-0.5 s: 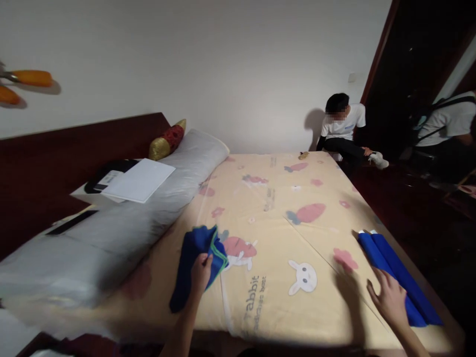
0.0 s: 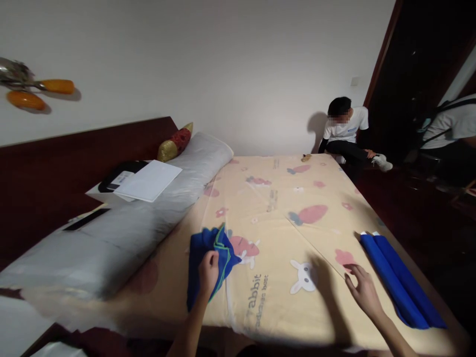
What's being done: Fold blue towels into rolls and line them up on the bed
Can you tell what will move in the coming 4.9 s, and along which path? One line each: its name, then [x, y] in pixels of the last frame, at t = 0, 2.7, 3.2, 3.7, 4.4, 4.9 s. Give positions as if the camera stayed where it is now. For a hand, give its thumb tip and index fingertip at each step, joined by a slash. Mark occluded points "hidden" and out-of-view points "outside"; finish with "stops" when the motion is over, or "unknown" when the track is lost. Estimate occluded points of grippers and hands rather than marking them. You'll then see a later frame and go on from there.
blue towel with green trim: [221, 258] [315, 287] [300, 265] [295, 229] [295, 262] [296, 270]
crumpled dark blue towel: [194, 270] [173, 275] stops
left hand: [216, 254]/[217, 257] [213, 269]/[212, 264] [242, 232]/[241, 232] [225, 229]/[226, 226] [228, 278]/[227, 278] [225, 295]/[224, 294]

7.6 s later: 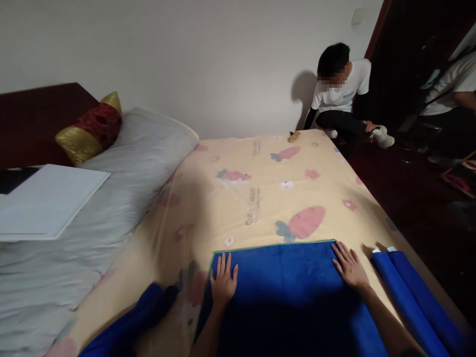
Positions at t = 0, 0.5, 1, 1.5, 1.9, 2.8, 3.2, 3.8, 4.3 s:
left hand: [236, 266]/[231, 254] [236, 267]/[231, 254] [236, 266]/[232, 253] [238, 263]/[235, 250] [235, 264]/[231, 251] [287, 347]/[289, 326] outside/[207, 353] outside/[296, 335] outside/[256, 339]
right hand: [336, 261]/[334, 245] [345, 247]/[346, 242] [316, 254]/[312, 244] [327, 256]/[329, 241] [332, 255]/[338, 242] [298, 347]/[295, 324] outside/[378, 341] outside/[289, 333] outside/[335, 329]

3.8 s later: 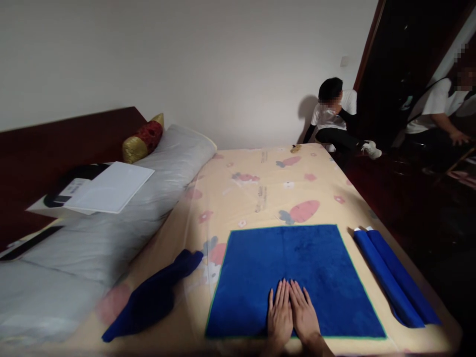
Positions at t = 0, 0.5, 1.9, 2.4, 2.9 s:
left hand: [289, 304]/[291, 285] [262, 305]/[261, 286] [275, 281]/[275, 265] [237, 276]/[233, 263] [253, 261]/[250, 249]
right hand: [293, 304]/[286, 286] [321, 304]/[322, 284] [299, 280]/[298, 263] [333, 272]/[337, 256] [317, 257]/[318, 244]

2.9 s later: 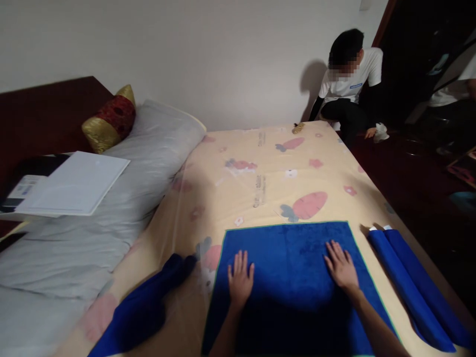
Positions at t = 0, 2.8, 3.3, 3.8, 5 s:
blue towel with green trim: [294, 288] [296, 279] [297, 285] outside [303, 294]
left hand: [252, 266]/[248, 253] [279, 218]/[282, 218] [190, 249]/[192, 240] [137, 348]/[144, 304] [202, 278]/[204, 266]
right hand: [324, 260]/[325, 245] [331, 315]/[323, 301] outside/[460, 286] [471, 329]/[435, 274] [426, 280]/[409, 256]

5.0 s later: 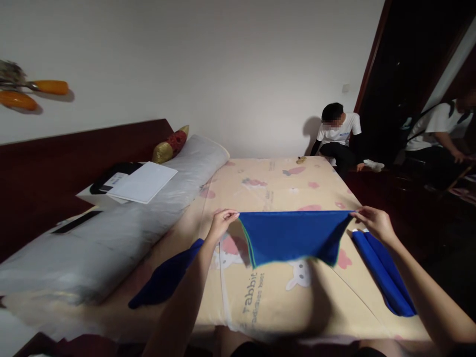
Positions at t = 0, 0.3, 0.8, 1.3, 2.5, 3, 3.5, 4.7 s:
blue towel with green trim: [294, 236] [295, 225] [293, 265] [292, 270] stops
left hand: [240, 215]/[239, 215] [241, 237]/[241, 236] [248, 298]/[248, 300] [280, 279]/[282, 266] [264, 287]/[262, 270] [282, 270]/[282, 255] [276, 259]/[277, 245] [276, 268]/[276, 254]
right hand: [351, 214]/[353, 216] [352, 237]/[353, 236] [352, 300]/[352, 305] [304, 281]/[300, 271] [321, 289]/[322, 270] [293, 271]/[290, 257] [296, 259]/[295, 246] [306, 268]/[306, 255]

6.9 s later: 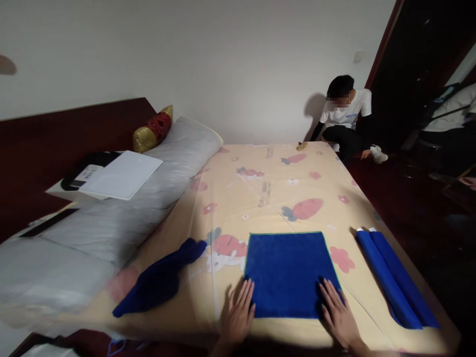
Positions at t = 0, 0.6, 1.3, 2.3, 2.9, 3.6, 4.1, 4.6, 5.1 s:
left hand: [254, 303]/[258, 284] [251, 292]/[251, 275] [260, 264]/[260, 250] [274, 275]/[275, 258] [235, 317]/[248, 305] [235, 303]/[238, 304] [244, 304]/[250, 299] [255, 300]/[251, 293] [270, 325]/[275, 304]
right hand: [320, 306]/[318, 284] [320, 289]/[324, 271] [305, 264]/[308, 249] [307, 274]/[304, 257] [344, 329]/[334, 314] [344, 301]/[340, 290] [341, 305]/[333, 295] [299, 326]/[299, 304] [277, 335]/[272, 310]

